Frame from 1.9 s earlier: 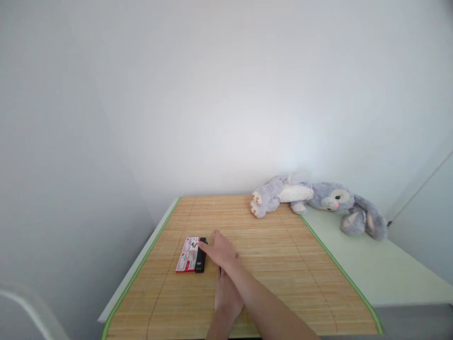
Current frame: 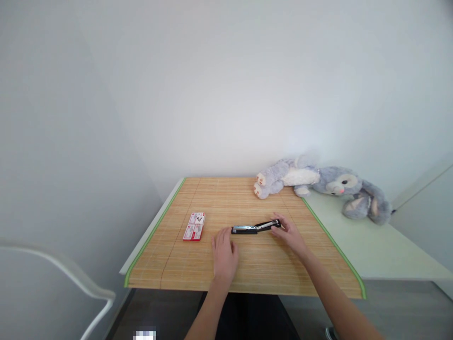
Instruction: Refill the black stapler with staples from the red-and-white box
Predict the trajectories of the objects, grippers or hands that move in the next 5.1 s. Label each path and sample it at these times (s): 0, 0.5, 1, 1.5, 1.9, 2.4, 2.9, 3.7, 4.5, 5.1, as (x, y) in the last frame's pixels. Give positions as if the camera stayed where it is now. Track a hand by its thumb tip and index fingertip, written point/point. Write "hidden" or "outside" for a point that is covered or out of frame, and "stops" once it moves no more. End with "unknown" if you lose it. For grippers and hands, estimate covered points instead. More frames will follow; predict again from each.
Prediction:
black stapler: (256, 229) (256, 228) (256, 228) (256, 228) (256, 228) (256, 228) (256, 228) (253, 234) (253, 234) (246, 233)
red-and-white staple box: (197, 232) (209, 234) (244, 246) (242, 246) (242, 247) (252, 247) stops
left hand: (231, 243)/(232, 228) (210, 246)/(212, 242) (239, 254)/(240, 240) (239, 252)/(239, 236) (239, 253)/(239, 237) (239, 254)/(241, 244) (242, 252)/(245, 240) (241, 242)/(241, 232) stops
right hand: (274, 228)/(274, 215) (277, 240)/(274, 235) (251, 243)/(253, 251) (251, 243)/(249, 245) (248, 245)/(246, 246) (263, 252)/(259, 243) (252, 253)/(248, 247) (247, 235)/(245, 234) (267, 228)/(267, 225) (256, 229)/(253, 221)

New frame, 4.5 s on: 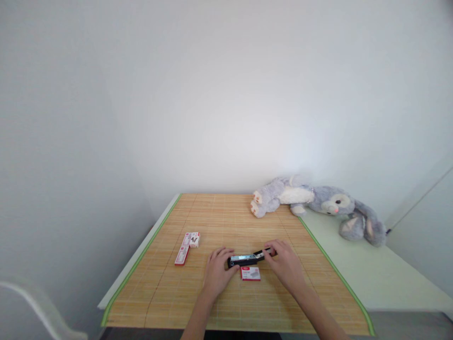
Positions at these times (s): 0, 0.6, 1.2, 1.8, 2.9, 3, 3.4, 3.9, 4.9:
black stapler: (251, 258) (244, 256) (242, 255) (264, 259) (250, 256) stops
red-and-white staple box: (251, 273) (251, 273) (251, 273) (247, 264) (244, 260) stops
red-and-white staple box: (181, 255) (181, 255) (181, 255) (181, 255) (181, 255) (181, 255) (183, 254) (225, 264) (243, 262)
left hand: (238, 267)/(238, 255) (238, 268)/(238, 255) (233, 263)/(235, 250) (242, 277)/(247, 259) (236, 274)/(243, 259) (237, 273)/(241, 254) (183, 259)/(176, 248) (224, 276)/(223, 257) (189, 244)/(192, 231)
right hand: (266, 251)/(265, 247) (255, 252)/(251, 243) (243, 258)/(240, 251) (261, 248)/(261, 248) (251, 247)/(249, 246) (252, 247)/(249, 245) (257, 246)/(252, 248) stops

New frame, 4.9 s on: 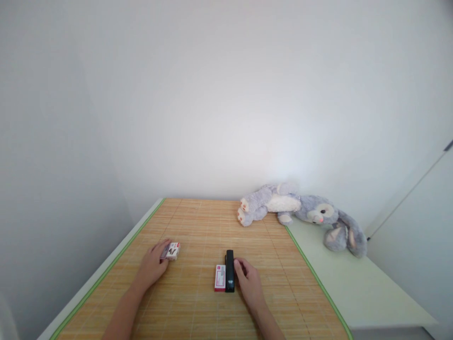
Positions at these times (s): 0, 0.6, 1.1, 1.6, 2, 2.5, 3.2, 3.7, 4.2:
black stapler: (230, 271) (230, 271) (229, 271) (230, 271) (230, 270) (230, 271) (230, 271) (246, 269) (281, 265)
red-and-white staple box: (165, 251) (217, 275) (220, 274) (220, 274) (220, 274) (221, 274) (222, 272) (239, 269) (274, 267)
small white box with black picture: (173, 251) (173, 251) (173, 251) (206, 247) (219, 256) (221, 256) (221, 258) (236, 256) (268, 254)
left hand: (165, 257)/(170, 242) (217, 286)/(224, 264) (195, 259)/(194, 246) (197, 244)/(197, 239) (217, 250)/(220, 250) (216, 252)/(220, 251) (221, 266)/(217, 253) (238, 265)/(231, 253) (268, 262)/(259, 248)
right hand: (238, 261)/(232, 263) (238, 262)/(233, 264) (236, 263)/(235, 257) (220, 299)/(234, 252) (221, 295)/(229, 254) (220, 292)/(228, 255) (227, 293)/(229, 257) (245, 290)/(244, 258) (279, 285)/(281, 253)

